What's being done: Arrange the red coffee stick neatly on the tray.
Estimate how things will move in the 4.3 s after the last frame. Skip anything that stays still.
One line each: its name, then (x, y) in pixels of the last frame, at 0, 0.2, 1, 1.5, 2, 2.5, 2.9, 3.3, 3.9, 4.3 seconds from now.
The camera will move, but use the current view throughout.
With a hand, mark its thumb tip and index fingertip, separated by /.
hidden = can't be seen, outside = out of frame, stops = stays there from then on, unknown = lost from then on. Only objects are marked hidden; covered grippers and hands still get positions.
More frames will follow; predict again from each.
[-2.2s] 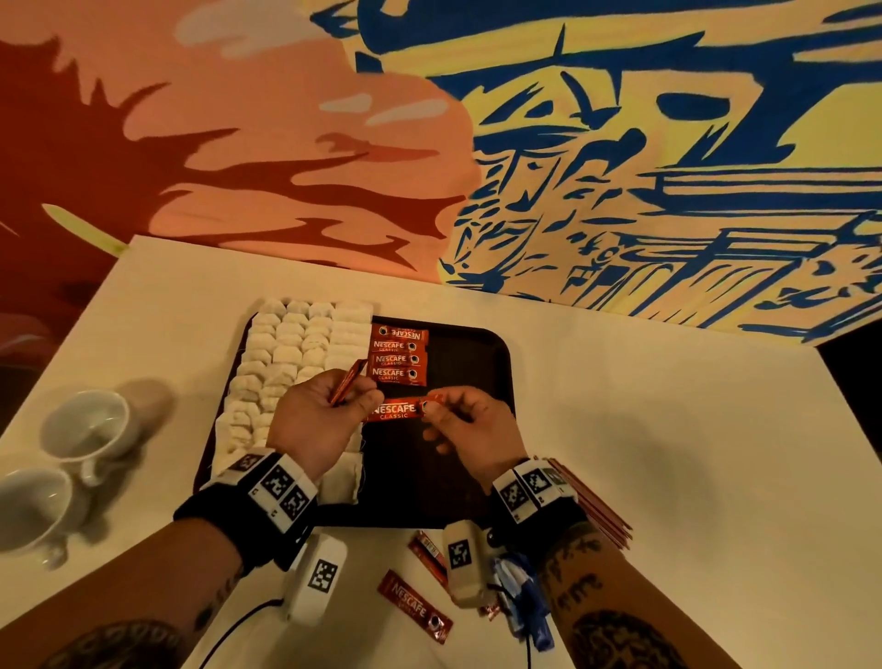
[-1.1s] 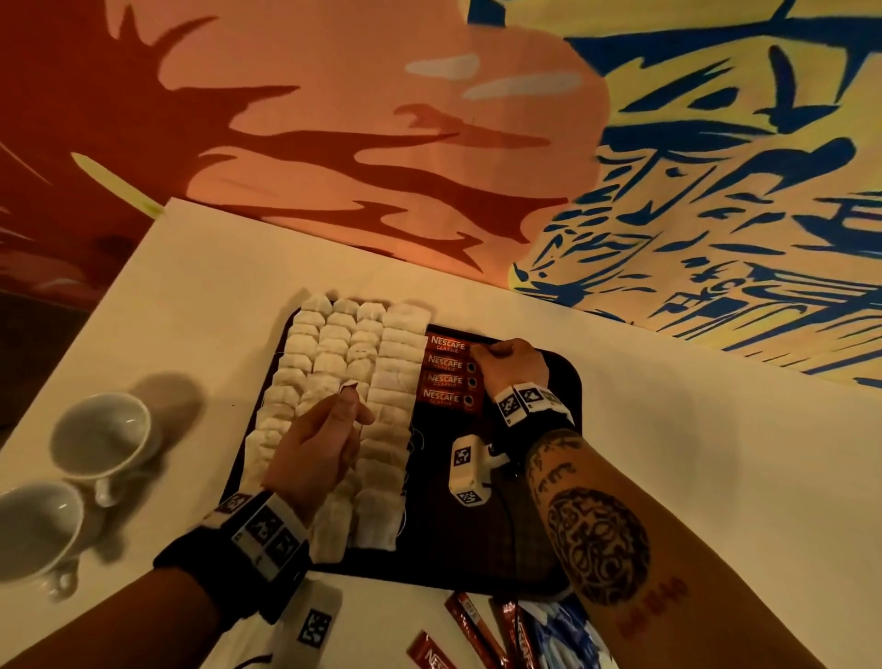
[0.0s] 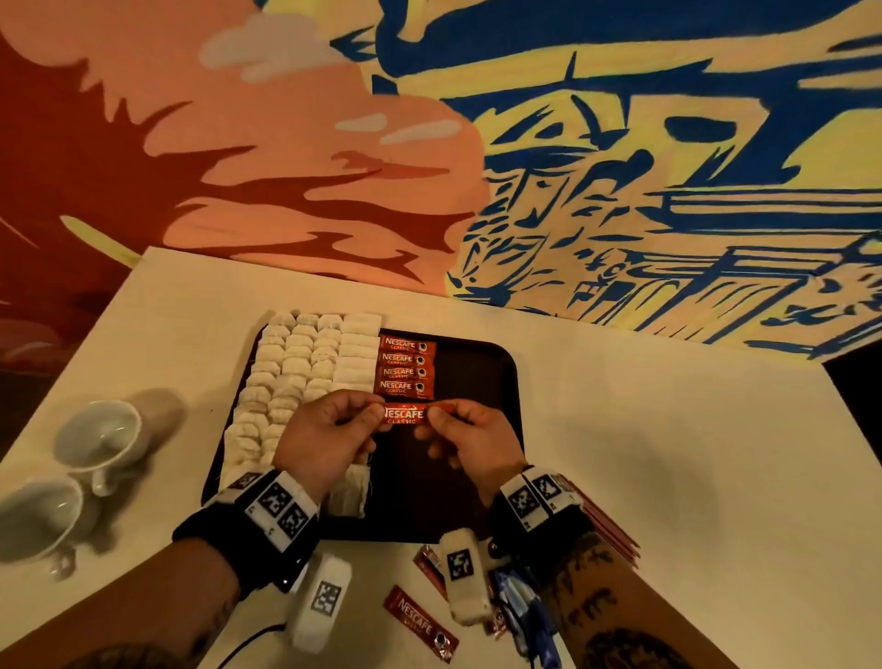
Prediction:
red Nescafe coffee stick: (405, 414) (407, 426) (415, 365) (405, 361) stops
left hand: (375, 404)/(380, 399) (378, 415)/(384, 415) (290, 403)/(297, 397) (234, 424)/(233, 408) (222, 413)/(227, 406) (231, 435)/(230, 427) (239, 427)/(230, 424) (239, 430)/(228, 424) (276, 452)/(282, 426) (448, 641)/(480, 587)
right hand: (432, 407)/(423, 411) (437, 419)/(428, 422) (442, 366)/(448, 370) (426, 357)/(437, 363) (427, 353)/(443, 360) (411, 419)/(431, 407) (422, 387)/(432, 389) (424, 376)/(441, 379) (449, 401)/(464, 404) (499, 507)/(483, 498)

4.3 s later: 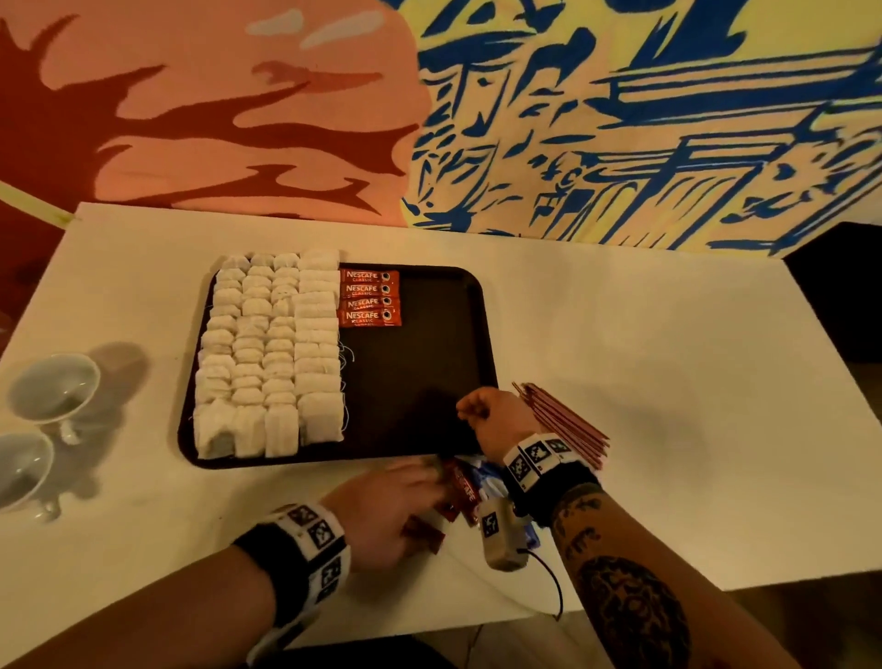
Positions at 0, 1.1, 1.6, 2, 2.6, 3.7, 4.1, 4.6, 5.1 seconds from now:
red Nescafe coffee stick: (369, 317) (369, 317) (369, 317) (369, 317) (369, 317) (369, 317) (369, 317) (369, 317) (372, 335)
red Nescafe coffee stick: hidden hidden hidden (361, 366) (365, 331) (354, 366) (382, 312) (369, 302) (370, 304)
red Nescafe coffee stick: hidden hidden (347, 378) (328, 329) (325, 307) (319, 343) (267, 332) (250, 317) (260, 313)
red Nescafe coffee stick: (422, 534) (373, 522) (346, 382) hidden hidden hidden hidden hidden hidden
left hand: (431, 531)/(458, 485) (342, 546)/(348, 531) (355, 397)/(360, 400) (352, 333)/(367, 364) (350, 313)/(355, 321) (335, 350)/(342, 350) (286, 323)/(287, 338) (259, 312)/(267, 317) (271, 311)/(271, 323)
right hand: (474, 418)/(457, 411) (419, 430)/(408, 428) (360, 400)/(352, 402) (374, 329)/(381, 341) (369, 318)/(370, 311) (378, 358)/(376, 351) (407, 304)/(409, 305) (382, 288)/(396, 294) (386, 290)/(412, 294)

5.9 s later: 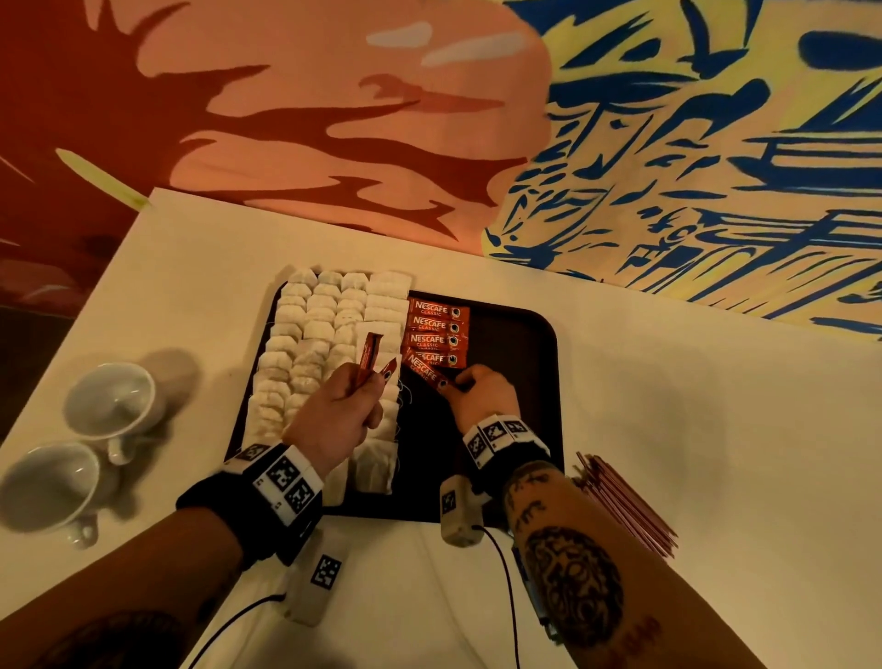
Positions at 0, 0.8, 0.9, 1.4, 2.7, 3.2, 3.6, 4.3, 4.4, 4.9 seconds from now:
red Nescafe coffee stick: (427, 372) (435, 359) stops
red Nescafe coffee stick: (389, 370) (374, 363) (375, 362) (387, 375) (453, 392) (431, 373) (431, 373) (434, 378) stops
red Nescafe coffee stick: (368, 360) (353, 352) (354, 352) (369, 358) (337, 357) (342, 356) (364, 355) (423, 382) (441, 379) (430, 421)
red Nescafe coffee stick: hidden hidden hidden hidden hidden hidden hidden (393, 397) (377, 392) (375, 403)
left hand: (378, 373)/(377, 387) (363, 364)/(367, 375) (364, 364)/(367, 375) (377, 376)/(379, 383) (354, 369)/(365, 385) (358, 366)/(368, 382) (375, 367)/(381, 381) (420, 404)/(411, 371) (411, 399)/(403, 369) (408, 410)/(409, 409)
right hand: (438, 383)/(453, 380) (460, 352)/(464, 355) (459, 350)/(467, 353) (470, 342)/(483, 348) (479, 389)/(482, 395) (448, 367)/(463, 373) (457, 361)/(468, 372) (457, 369)/(451, 361) (476, 368)/(473, 358) (457, 413)/(457, 413)

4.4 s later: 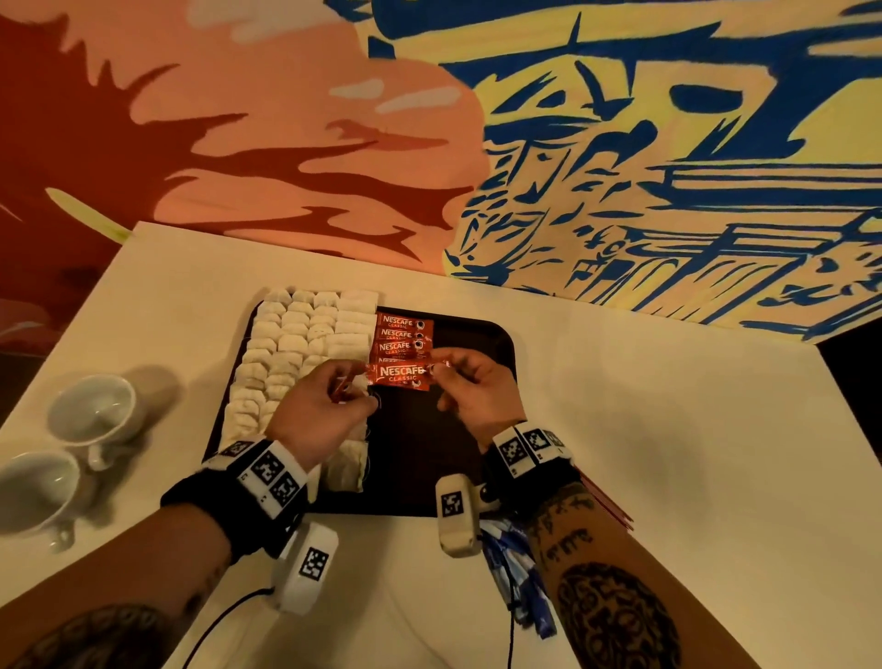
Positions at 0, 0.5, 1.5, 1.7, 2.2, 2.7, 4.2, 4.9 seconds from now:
red Nescafe coffee stick: (402, 374) (393, 413) (399, 377) stops
red Nescafe coffee stick: (345, 389) (343, 399) (302, 375) (305, 375) hidden hidden (423, 397) (398, 386)
left hand: (376, 394)/(368, 368) (374, 405)/(375, 403) (321, 365)/(327, 367) (323, 367)/(328, 366) (309, 363)/(339, 368) (317, 376)/(345, 377) (392, 388)/(402, 381) (379, 392)/(371, 384)
right hand: (434, 363)/(430, 355) (419, 406)/(419, 406) (421, 371)/(429, 372) (419, 370)/(433, 371) (429, 368)/(436, 375) (416, 380)/(431, 379) (451, 406)/(454, 398) (426, 383)/(425, 380)

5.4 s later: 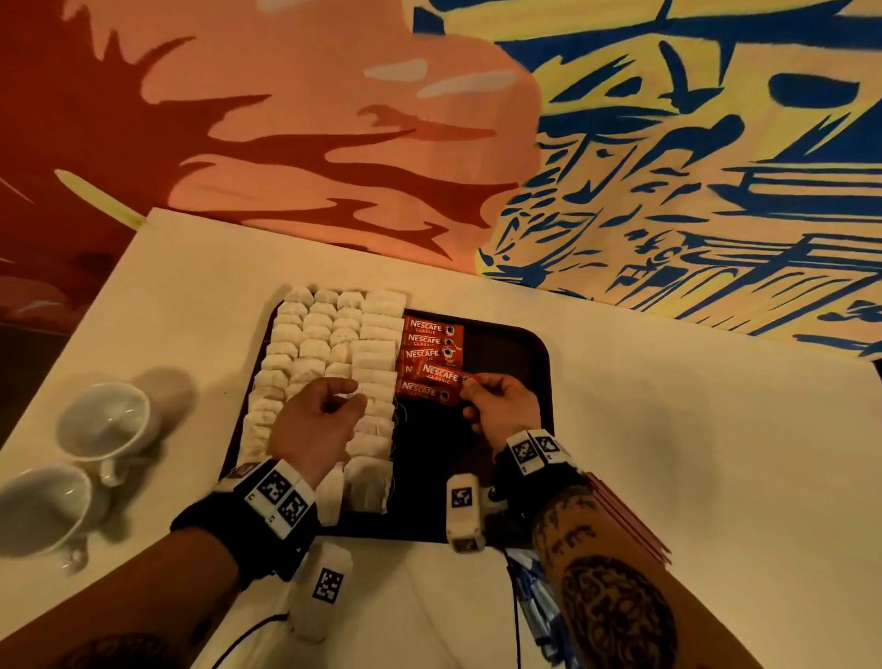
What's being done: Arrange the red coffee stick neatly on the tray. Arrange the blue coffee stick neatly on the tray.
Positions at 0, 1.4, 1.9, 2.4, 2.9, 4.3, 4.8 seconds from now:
blue and white stick sachet: hidden hidden hidden hidden hidden (468, 462) (446, 464)
bunch of blue and white stick sachets: hidden hidden (541, 558) (485, 552) (447, 489) (409, 447) (401, 445)
left hand: (362, 392)/(359, 384) (423, 534)/(435, 536) (371, 562)/(381, 564) (388, 544)/(407, 555) (445, 467)/(484, 490) (432, 447)/(439, 453) (436, 432)/(432, 450)
right hand: (468, 379)/(472, 382) (522, 544)/(532, 528) (518, 589)/(518, 557) (511, 587)/(502, 563) (441, 491)/(438, 471) (479, 472)/(469, 476) (461, 458)/(453, 462)

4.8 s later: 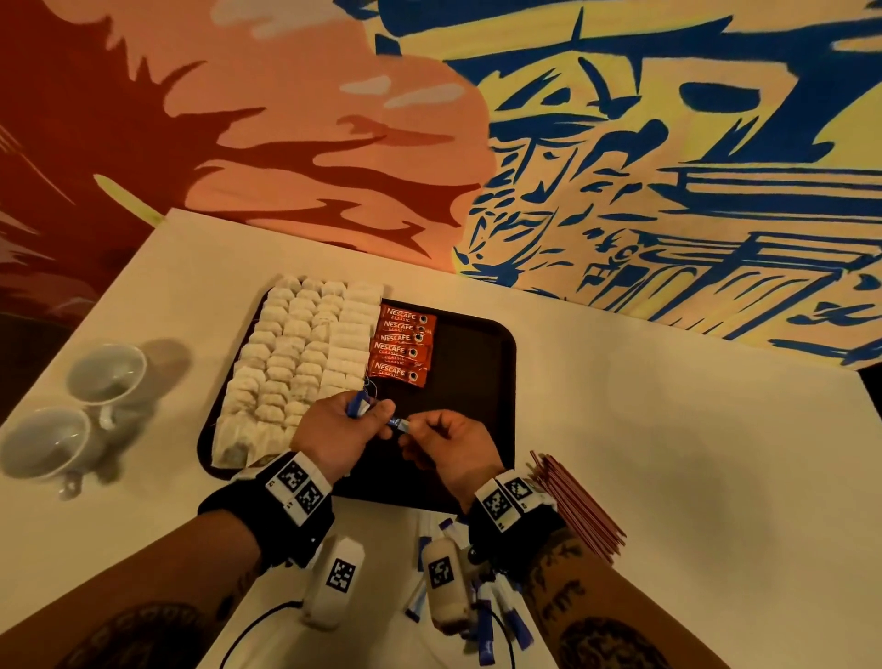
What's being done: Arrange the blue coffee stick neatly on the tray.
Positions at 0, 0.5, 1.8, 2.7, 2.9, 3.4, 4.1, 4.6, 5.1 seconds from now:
blue and white stick sachet: (397, 423) (406, 405) (394, 394) hidden hidden (397, 392) stops
blue and white stick sachet: (365, 400) hidden hidden (395, 395) (406, 396) (408, 400) (400, 409) (389, 405) (389, 404)
bunch of blue and white stick sachets: (357, 403) (315, 388) (305, 376) (361, 385) (360, 388) (352, 386) (305, 382) stops
left hand: (390, 394)/(385, 410) (342, 373)/(343, 388) (333, 366)/(332, 382) (380, 382)/(391, 384) (384, 387)/(393, 392) (385, 394)/(386, 386) (324, 373)/(329, 375) (329, 377)/(332, 375) (327, 382)/(331, 380)
right hand: (412, 421)/(406, 425) (425, 394)/(424, 398) (412, 375)/(426, 387) (415, 377)/(407, 386) (427, 389)/(419, 382) (433, 398)/(430, 390) (418, 403)/(420, 406) (411, 397)/(422, 405) (389, 411)/(415, 412)

